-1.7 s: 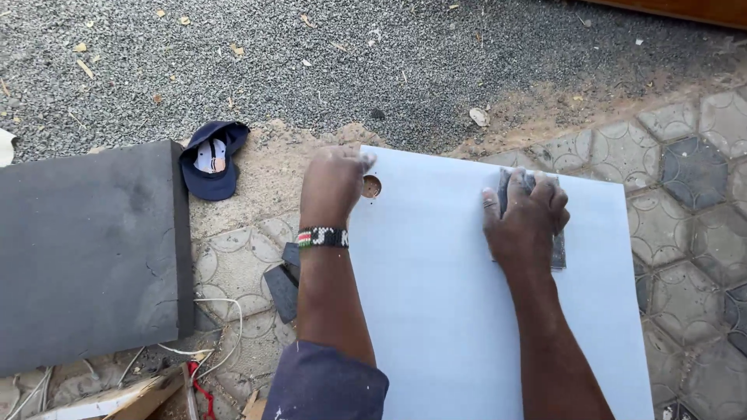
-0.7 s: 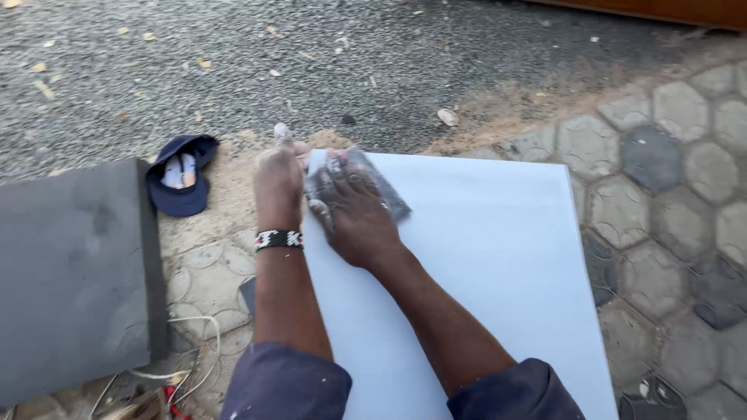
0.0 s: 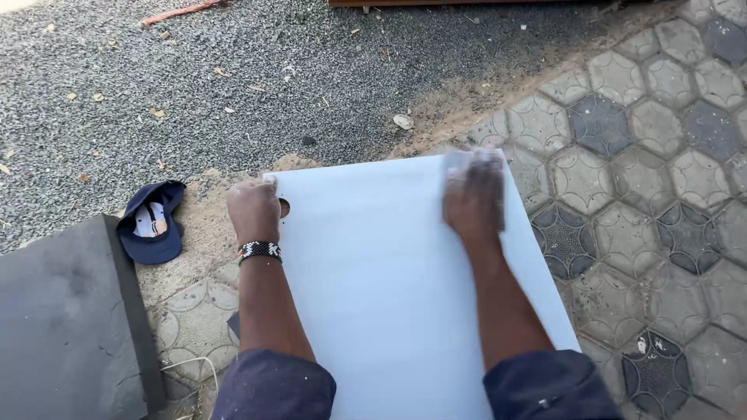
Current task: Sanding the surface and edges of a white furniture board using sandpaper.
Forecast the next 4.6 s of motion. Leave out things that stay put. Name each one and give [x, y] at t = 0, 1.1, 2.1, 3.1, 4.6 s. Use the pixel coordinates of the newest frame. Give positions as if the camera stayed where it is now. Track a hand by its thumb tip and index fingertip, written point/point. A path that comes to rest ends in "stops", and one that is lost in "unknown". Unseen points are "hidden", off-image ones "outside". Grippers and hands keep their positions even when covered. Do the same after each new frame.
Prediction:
white furniture board: [420, 297] [427, 290] [431, 282] [503, 174] [409, 246]
grey sandpaper sheet: [473, 191] [340, 284] [426, 339] [607, 271] [479, 332]
left hand: [269, 176]/[278, 186] [282, 190]/[289, 204] [383, 417]/[380, 352] [413, 160]/[394, 173] [457, 290]/[446, 249]
right hand: [434, 176]/[455, 157] [300, 295]/[312, 252] [400, 349]/[409, 298] [592, 281]/[601, 270] [494, 334]/[485, 324]

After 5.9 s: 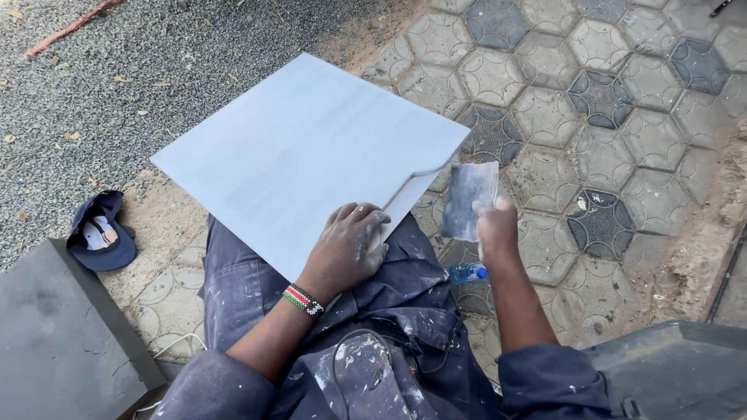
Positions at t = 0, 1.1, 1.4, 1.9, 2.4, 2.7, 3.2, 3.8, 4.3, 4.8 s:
white furniture board: [313, 169] [309, 169] [303, 170] [323, 167] [317, 183] [312, 167] [299, 159] stops
grey sandpaper sheet: [470, 201] [504, 119] [422, 195] [377, 221] [373, 231] [362, 260] [361, 270] [365, 285] [341, 269] [372, 223]
left hand: [381, 254]/[385, 221] [371, 250]/[362, 217] [353, 294]/[338, 246] [331, 320]/[341, 294] [314, 192]/[323, 195] [306, 189]/[317, 197] [307, 194]/[317, 204] [305, 197]/[314, 207] [253, 189]/[277, 190] [332, 206]/[303, 178]
right hand: [471, 204]/[475, 201] [508, 163]/[510, 140] [448, 229]/[424, 216] [379, 255]/[359, 232] [369, 265]/[359, 247] [345, 283]/[351, 257] [341, 291]/[357, 275] [340, 297]/[360, 285] [304, 302]/[310, 255] [344, 237]/[358, 206]

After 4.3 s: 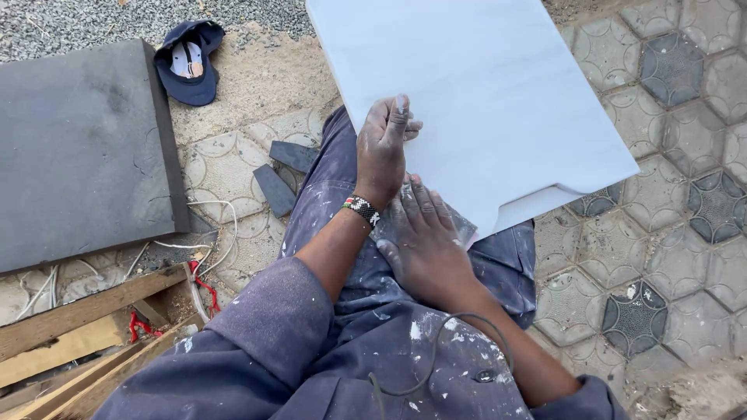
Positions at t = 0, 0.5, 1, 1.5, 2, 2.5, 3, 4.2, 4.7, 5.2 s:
white furniture board: [467, 99] [454, 98] [454, 100] [460, 97] [458, 98] [448, 99] [464, 96] [475, 105] [493, 117] [493, 111]
grey sandpaper sheet: [425, 224] [465, 195] [486, 173] [475, 148] [473, 148] [477, 148] [478, 149] [562, 140] [494, 147] [486, 143]
left hand: [405, 100]/[412, 113] [461, 161]/[440, 116] [473, 192]/[468, 143] [458, 153]/[451, 123] [457, 153]/[456, 126] [463, 160]/[459, 128] [465, 163]/[460, 128] [469, 150]/[446, 116] [439, 120]/[399, 91] [475, 224]/[471, 164]
right hand: [377, 235]/[397, 193] [436, 194]/[457, 171] [499, 184]/[497, 161] [516, 226]/[497, 206] [525, 194]/[526, 188] [586, 165]/[579, 167] [560, 170]/[574, 156] [540, 142]/[555, 126] [476, 146]/[481, 124] [475, 138]/[486, 116]

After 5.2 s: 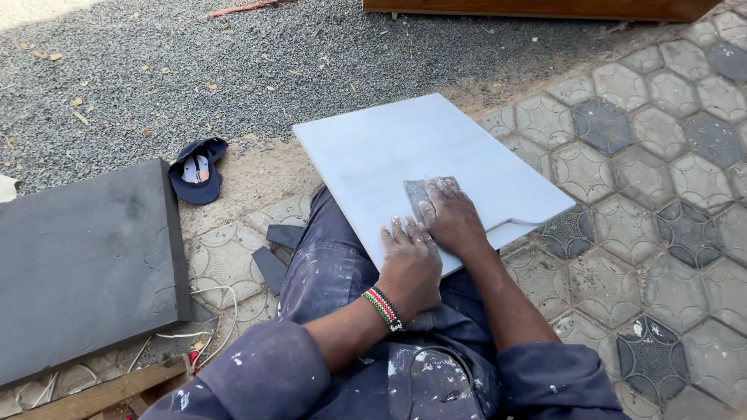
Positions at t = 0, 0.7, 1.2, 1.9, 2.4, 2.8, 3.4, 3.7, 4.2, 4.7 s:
white furniture board: [426, 181] [416, 229] [425, 243] [409, 243] [409, 233] [420, 238] [412, 228] [434, 227] [441, 234] [438, 220]
grey sandpaper sheet: [434, 208] [452, 254] [462, 274] [380, 161] [376, 120] [363, 224] [449, 182] [452, 182] [446, 183] [357, 209]
left hand: [433, 276]/[419, 225] [507, 325]/[489, 334] [362, 157]/[347, 144] [309, 154]/[323, 177] [279, 149]/[305, 171] [328, 178]/[326, 175] [406, 228]/[377, 193] [319, 208]/[306, 207] [274, 243]/[285, 248] [276, 228]/[286, 234]
right hand: [422, 205]/[430, 186] [451, 275]/[446, 239] [450, 274]/[442, 245] [370, 171]/[370, 153] [350, 124]/[363, 110] [332, 246]/[334, 226] [421, 171]/[438, 154] [422, 171]/[439, 154] [417, 174]/[432, 156] [321, 211]/[331, 182]

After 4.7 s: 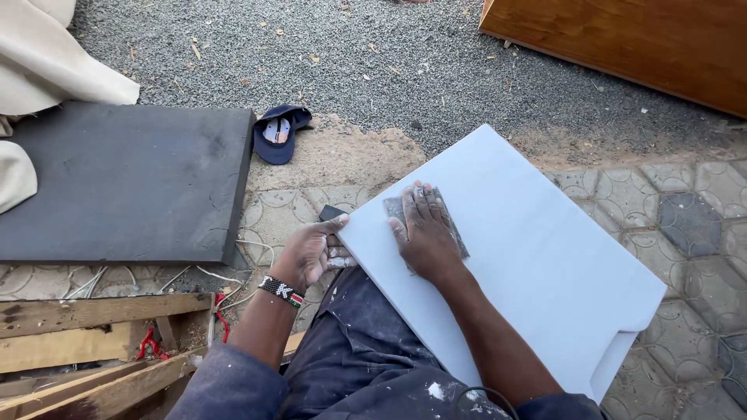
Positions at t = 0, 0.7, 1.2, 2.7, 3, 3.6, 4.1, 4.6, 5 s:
white furniture board: [504, 268] [516, 261] [521, 252] [458, 242] [466, 233] [496, 233] [413, 155] [291, 155] [261, 198]
grey sandpaper sheet: [425, 228] [361, 232] [351, 212] [531, 302] [542, 336] [501, 241] [434, 117] [338, 107] [273, 204]
left hand: [343, 217]/[349, 226] [356, 219]/[350, 217] [342, 200]/[351, 195] [507, 313]/[499, 302] [539, 398]/[522, 328] [454, 238]/[461, 233] [368, 91]/[387, 81] [363, 211]/[334, 188] [283, 268]/[276, 243]
right hand: [392, 217]/[409, 193] [371, 199]/[370, 169] [384, 202]/[388, 173] [537, 280]/[548, 287] [560, 321]/[563, 323] [515, 256]/[524, 238] [439, 153]/[457, 154] [323, 149]/[335, 150] [258, 212]/[280, 215]

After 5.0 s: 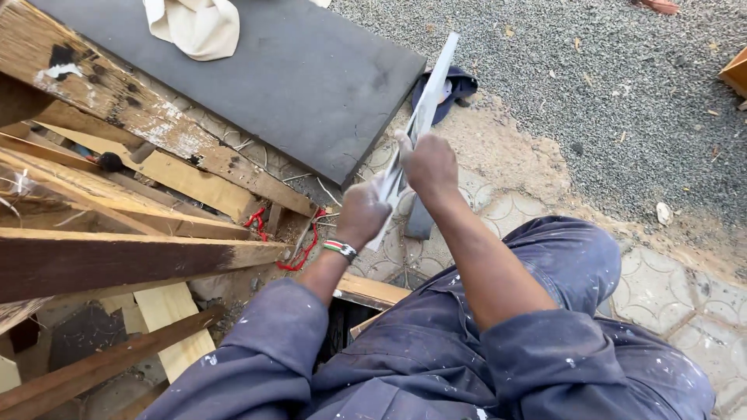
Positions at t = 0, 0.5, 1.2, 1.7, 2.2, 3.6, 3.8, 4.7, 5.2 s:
white furniture board: [414, 134] [369, 168] [340, 171] [333, 170] [355, 202] hidden hidden hidden hidden
grey sandpaper sheet: [411, 146] [372, 190] [398, 198] [400, 196] [558, 219] outside outside outside outside
left hand: [386, 207]/[391, 182] [324, 223]/[331, 197] [320, 203]/[314, 186] [338, 188]/[329, 169] [538, 200]/[531, 210] outside outside outside outside
right hand: [395, 145]/[409, 159] [372, 200]/[384, 197] [399, 209]/[409, 215] [417, 210]/[411, 215] [542, 226]/[538, 230] outside outside outside outside

